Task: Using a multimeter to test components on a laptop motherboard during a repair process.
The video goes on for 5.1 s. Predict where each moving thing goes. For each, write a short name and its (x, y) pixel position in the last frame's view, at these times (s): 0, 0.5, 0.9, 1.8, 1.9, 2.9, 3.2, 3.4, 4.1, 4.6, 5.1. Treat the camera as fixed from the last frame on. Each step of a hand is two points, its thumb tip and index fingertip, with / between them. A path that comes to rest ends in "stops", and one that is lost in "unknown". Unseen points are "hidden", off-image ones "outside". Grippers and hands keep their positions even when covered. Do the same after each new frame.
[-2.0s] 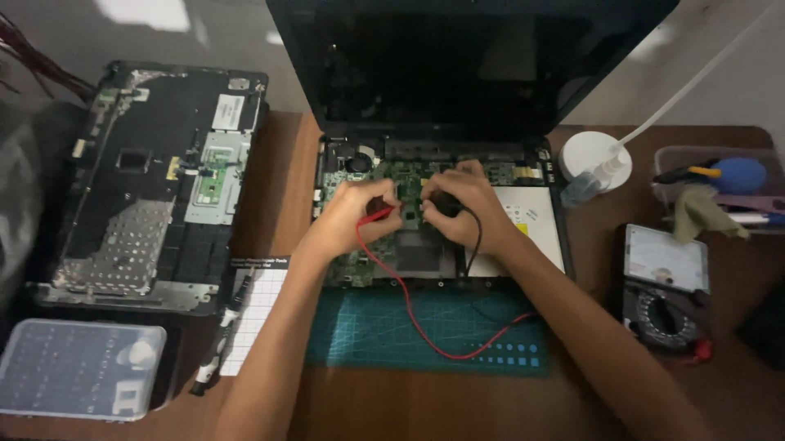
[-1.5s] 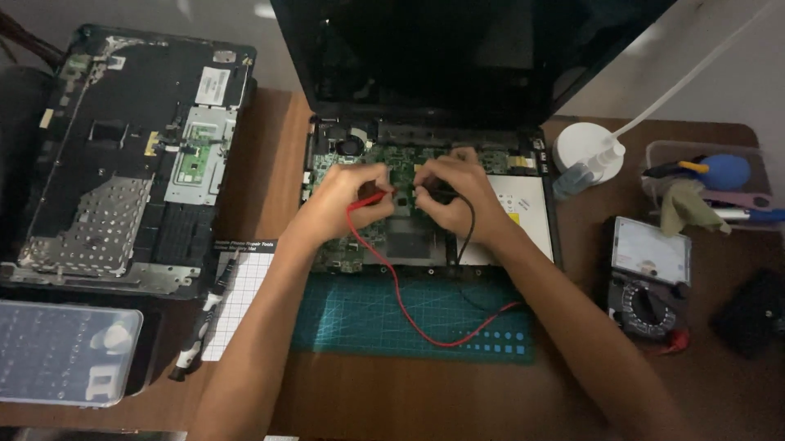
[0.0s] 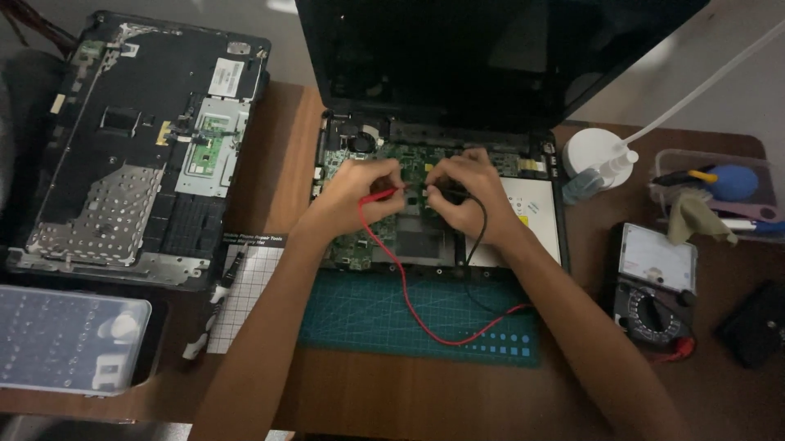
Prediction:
red multimeter probe: (381, 195) (381, 194) (381, 195) (383, 190) (383, 190) (384, 191) (384, 190) (383, 191) (383, 187) (369, 170) (371, 169)
black multimeter probe: (451, 191) (452, 189) (454, 187) (453, 186) (451, 184) (456, 183) (455, 185) (455, 185) (458, 179) (449, 172) (449, 170)
left hand: (412, 193)/(396, 197) (404, 203)/(396, 197) (407, 200)/(396, 196) (407, 197)/(397, 194) (408, 198)/(398, 192) (411, 199)/(397, 195) (410, 198)/(399, 195) (412, 202)/(397, 195) (406, 193)/(397, 185) (389, 170)/(392, 158) (387, 164)/(394, 152)
right hand: (426, 187)/(427, 189) (428, 186)/(432, 189) (432, 186)/(432, 188) (432, 180)/(432, 184) (432, 181)/(432, 183) (434, 179)/(436, 184) (433, 181)/(435, 182) (430, 180)/(433, 182) (430, 171)/(426, 171) (431, 169)/(419, 158) (430, 164)/(419, 153)

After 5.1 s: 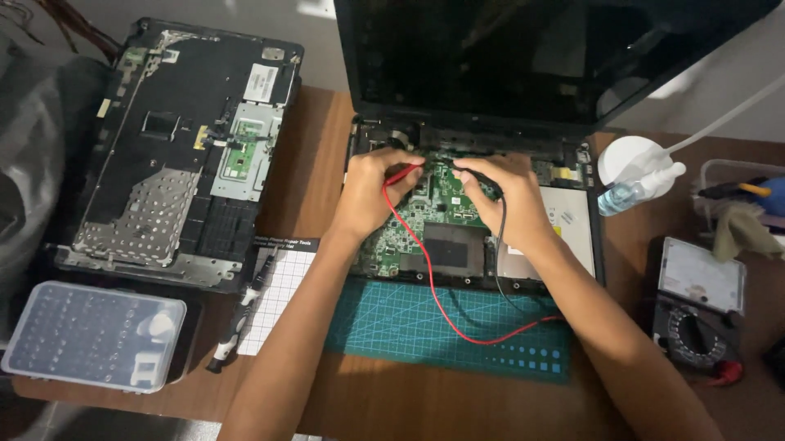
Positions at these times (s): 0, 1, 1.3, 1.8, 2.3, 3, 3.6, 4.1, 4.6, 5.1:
red multimeter probe: (400, 175) (402, 175) (401, 176) (402, 175) (402, 176) (402, 173) (401, 174) (401, 174) (431, 169) (430, 176)
black multimeter probe: (481, 178) (474, 177) (475, 177) (476, 178) (475, 179) (475, 177) (475, 178) (507, 166) (525, 157) (525, 163)
left hand: (417, 170)/(424, 158) (418, 173)/(425, 160) (417, 174)/(425, 160) (419, 176)/(426, 164) (421, 174)/(428, 162) (422, 177)/(426, 165) (420, 175)/(427, 164) (421, 175)/(427, 166) (446, 176)/(452, 164) (452, 181)/(446, 175)
right hand: (461, 172)/(450, 160) (458, 175)/(446, 163) (460, 175)/(446, 161) (460, 174)/(447, 163) (462, 175)/(450, 165) (464, 173)/(449, 164) (462, 174)/(450, 164) (472, 161)/(475, 154) (511, 147)/(495, 149) (489, 160)/(486, 159)

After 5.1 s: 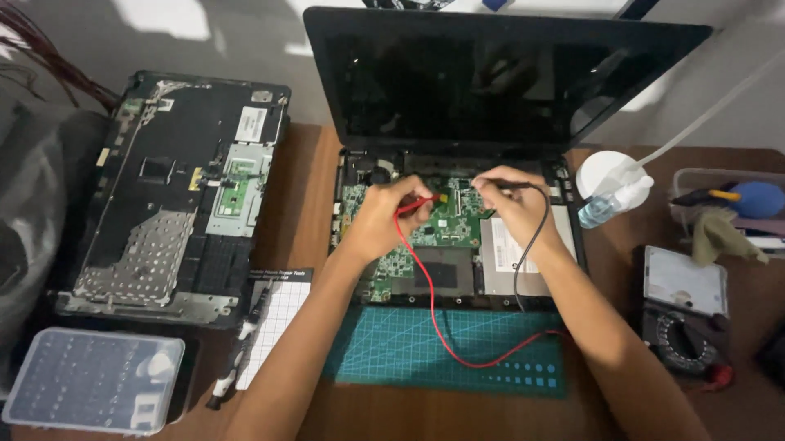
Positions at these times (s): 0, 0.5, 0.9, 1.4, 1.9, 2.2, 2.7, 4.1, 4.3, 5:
black multimeter probe: (505, 185) (496, 186) (494, 189) (494, 189) (492, 190) (492, 191) (488, 193) (502, 194) (501, 187) (493, 188)

